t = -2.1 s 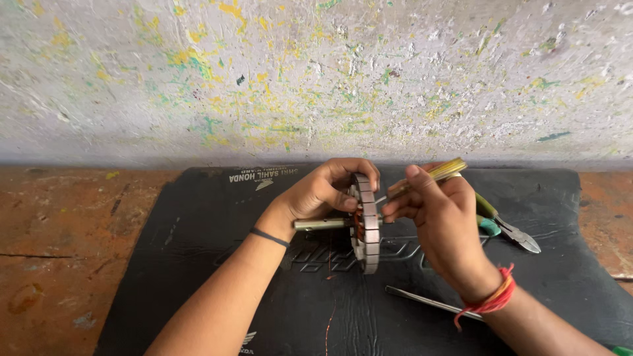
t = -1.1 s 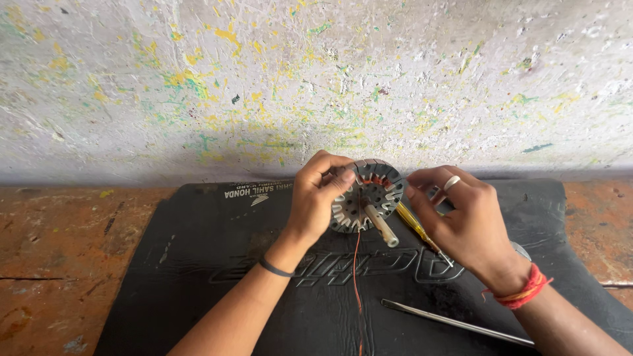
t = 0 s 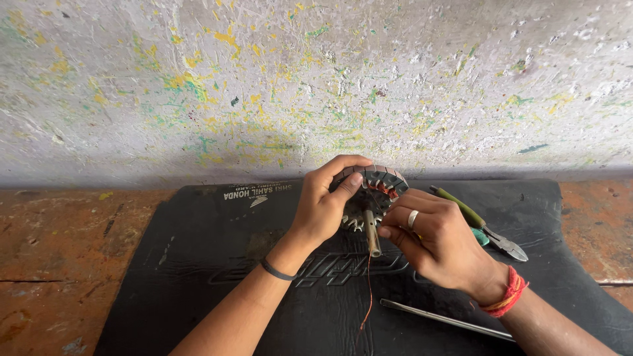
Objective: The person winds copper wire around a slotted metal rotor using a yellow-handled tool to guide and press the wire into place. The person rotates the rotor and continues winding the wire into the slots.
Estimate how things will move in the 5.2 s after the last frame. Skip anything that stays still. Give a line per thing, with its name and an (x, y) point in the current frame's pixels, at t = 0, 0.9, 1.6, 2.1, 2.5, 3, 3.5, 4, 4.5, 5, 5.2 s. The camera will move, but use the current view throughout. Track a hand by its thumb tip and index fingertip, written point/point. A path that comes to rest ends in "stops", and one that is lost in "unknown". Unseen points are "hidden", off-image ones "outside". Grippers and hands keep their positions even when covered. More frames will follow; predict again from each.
slotted metal rotor with shaft: (370, 198) (383, 207) (389, 214) (391, 215) (377, 202) (373, 203) (370, 199) (364, 195) (367, 195) stops
thin copper wire: (369, 279) (408, 266) (421, 275) (406, 275) (378, 292) (401, 302) (396, 333) (381, 301) (384, 292) (383, 298) (383, 301)
left hand: (363, 174)/(371, 164) (396, 214)/(402, 173) (404, 220)/(418, 192) (402, 222)/(409, 201) (388, 206)/(383, 180) (361, 200)/(363, 184) (356, 186)/(366, 165) (358, 176)/(360, 152) (361, 182)/(364, 157) (363, 185)/(367, 168) (365, 191)/(367, 181)
right hand: (386, 233)/(391, 230) (415, 184)/(416, 177) (418, 184)/(413, 180) (414, 188)/(408, 184) (412, 197)/(408, 186) (372, 250)/(391, 255) (362, 287)/(381, 287) (359, 273)/(364, 267) (367, 258)/(380, 257) (357, 272)/(353, 255) (357, 271)/(351, 254)

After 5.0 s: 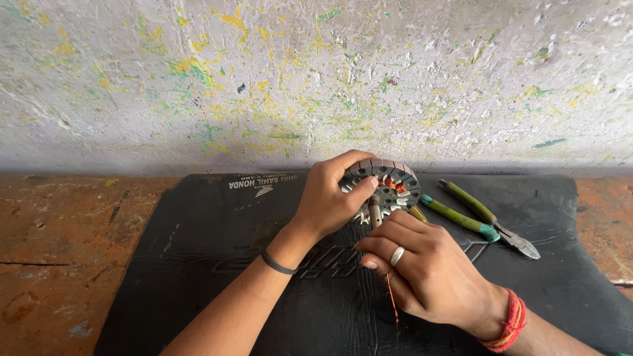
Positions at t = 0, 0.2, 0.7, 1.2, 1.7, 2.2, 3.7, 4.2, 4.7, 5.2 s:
slotted metal rotor with shaft: (378, 192) (379, 193) (382, 189) (389, 187) (394, 187) (383, 189) (377, 190) (364, 183) (366, 185) (371, 185)
thin copper wire: (392, 294) (392, 297) (412, 298) (409, 287) (410, 278) (423, 274) (425, 286) (375, 244) (368, 263) (363, 271)
left hand: (373, 178)/(377, 161) (375, 184)/(376, 174) (381, 192)/(389, 158) (392, 186)/(395, 165) (390, 186)/(405, 168) (377, 175)/(385, 165) (383, 179)/(381, 154) (360, 163)/(358, 145) (364, 167)/(362, 148) (371, 173)/(371, 154)
right hand: (366, 266)/(362, 249) (365, 265)/(360, 248) (372, 241)/(369, 216) (375, 228)/(394, 216) (384, 210)/(393, 201) (397, 196)/(402, 183) (398, 221)/(399, 220) (389, 260)/(384, 253) (376, 320)/(369, 317) (392, 228)/(367, 203)

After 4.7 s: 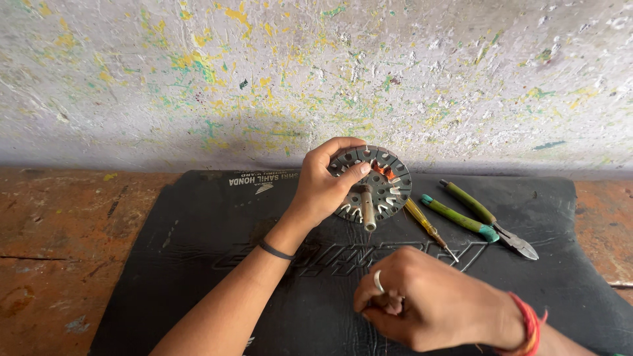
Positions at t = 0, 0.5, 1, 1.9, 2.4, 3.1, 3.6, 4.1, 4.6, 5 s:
slotted metal rotor with shaft: (368, 185) (373, 184) (375, 189) (402, 211) (385, 196) (384, 192) (382, 196) (383, 190) stops
thin copper wire: (370, 262) (364, 271) (397, 246) (407, 271) (385, 279) (379, 290) (382, 286) (375, 294) (354, 291) (340, 289)
left hand: (367, 167)/(364, 148) (373, 172)/(373, 154) (380, 180)/(380, 158) (411, 217)/(431, 198) (394, 201)/(391, 178) (369, 190)/(378, 176) (370, 184)/(384, 169) (371, 176)/(387, 149) (377, 171)/(376, 144) (380, 176)/(380, 155)
right hand: (377, 319)/(370, 316) (393, 228)/(369, 202) (404, 199)/(401, 184) (423, 183)/(423, 178) (426, 195)/(421, 192) (394, 237)/(369, 217) (368, 264)/(371, 254) (381, 275)/(385, 273) (381, 335)/(368, 309) (425, 224)/(440, 226)

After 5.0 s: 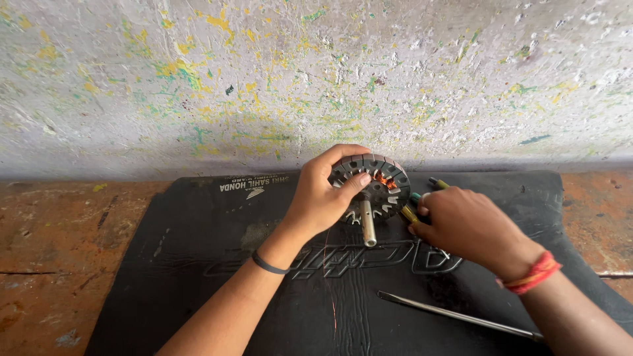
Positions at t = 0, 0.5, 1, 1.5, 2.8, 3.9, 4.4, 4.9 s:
slotted metal rotor with shaft: (368, 190) (367, 190) (371, 194) (366, 192) (347, 212) (355, 218) (358, 211) (359, 201)
small yellow-handled screwdriver: (411, 218) (468, 164) (430, 188) (447, 193) (432, 193) (425, 198) (448, 163) (438, 180)
thin copper wire: (332, 292) (331, 286) (329, 289) (323, 287) (323, 301) (321, 299) (322, 320) (332, 270)
left hand: (368, 177)/(367, 155) (369, 177)/(368, 156) (377, 185)/(377, 162) (373, 183)/(369, 161) (332, 201)/(371, 166) (340, 203)/(374, 184) (355, 198)/(356, 173) (353, 165)/(352, 164)
right hand: (416, 222)/(431, 223) (449, 167)/(459, 160) (410, 191)/(429, 178) (421, 186)/(436, 178) (409, 201)/(421, 185) (397, 194)/(416, 190) (429, 180)/(438, 188) (401, 201)/(396, 174)

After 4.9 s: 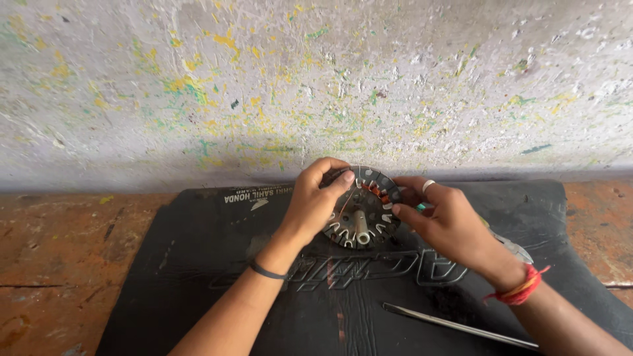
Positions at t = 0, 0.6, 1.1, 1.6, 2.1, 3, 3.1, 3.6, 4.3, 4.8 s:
slotted metal rotor with shaft: (360, 209) (375, 192) (386, 195) (389, 191) (383, 199) (399, 212) (400, 213) (403, 212) (383, 205) (381, 200)
small yellow-handled screwdriver: (443, 194) (436, 227) stops
thin copper wire: (333, 277) (337, 257) (344, 260) (359, 266) (394, 249) (398, 243) (397, 245) (384, 294) (358, 298) (356, 300)
left hand: (355, 173)/(354, 172) (359, 178)/(356, 176) (376, 185)/(388, 177) (375, 174)/(386, 162) (393, 198)/(390, 169) (402, 221)/(417, 180) (403, 224)/(422, 184) (404, 221)/(405, 197) (379, 213)/(378, 187) (377, 198)/(377, 171)
right hand: (401, 210)/(397, 182) (396, 203)/(399, 171) (388, 213)/(377, 192) (387, 241)/(384, 232) (407, 205)/(412, 199) (419, 190)/(419, 189) (419, 192)/(418, 190) (418, 191)/(413, 188) (374, 271)/(359, 249) (371, 278)/(381, 275)

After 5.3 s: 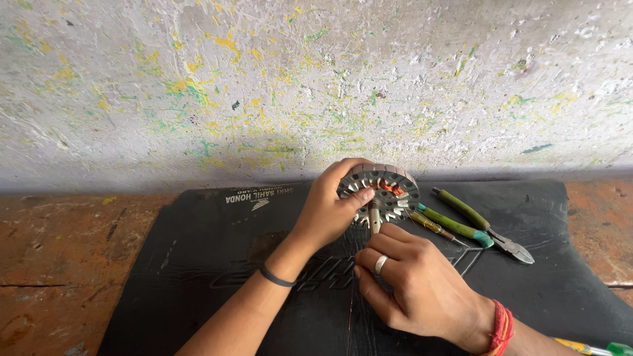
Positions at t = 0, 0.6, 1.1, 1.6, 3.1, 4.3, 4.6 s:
thin copper wire: (352, 302) (354, 259) (350, 255) hidden hidden (467, 271) (452, 273)
left hand: (373, 191)/(370, 166) (371, 179)/(368, 165) (366, 177)/(359, 156) (369, 182)/(363, 159) (386, 200)/(384, 175) (388, 205)/(385, 179) (385, 205)/(381, 179)
right hand: (361, 277)/(364, 272) (345, 309)/(353, 297) (329, 351)/(341, 330) (456, 177)/(464, 159) (406, 191)/(407, 184) (390, 208)/(387, 191) (389, 208)/(390, 196)

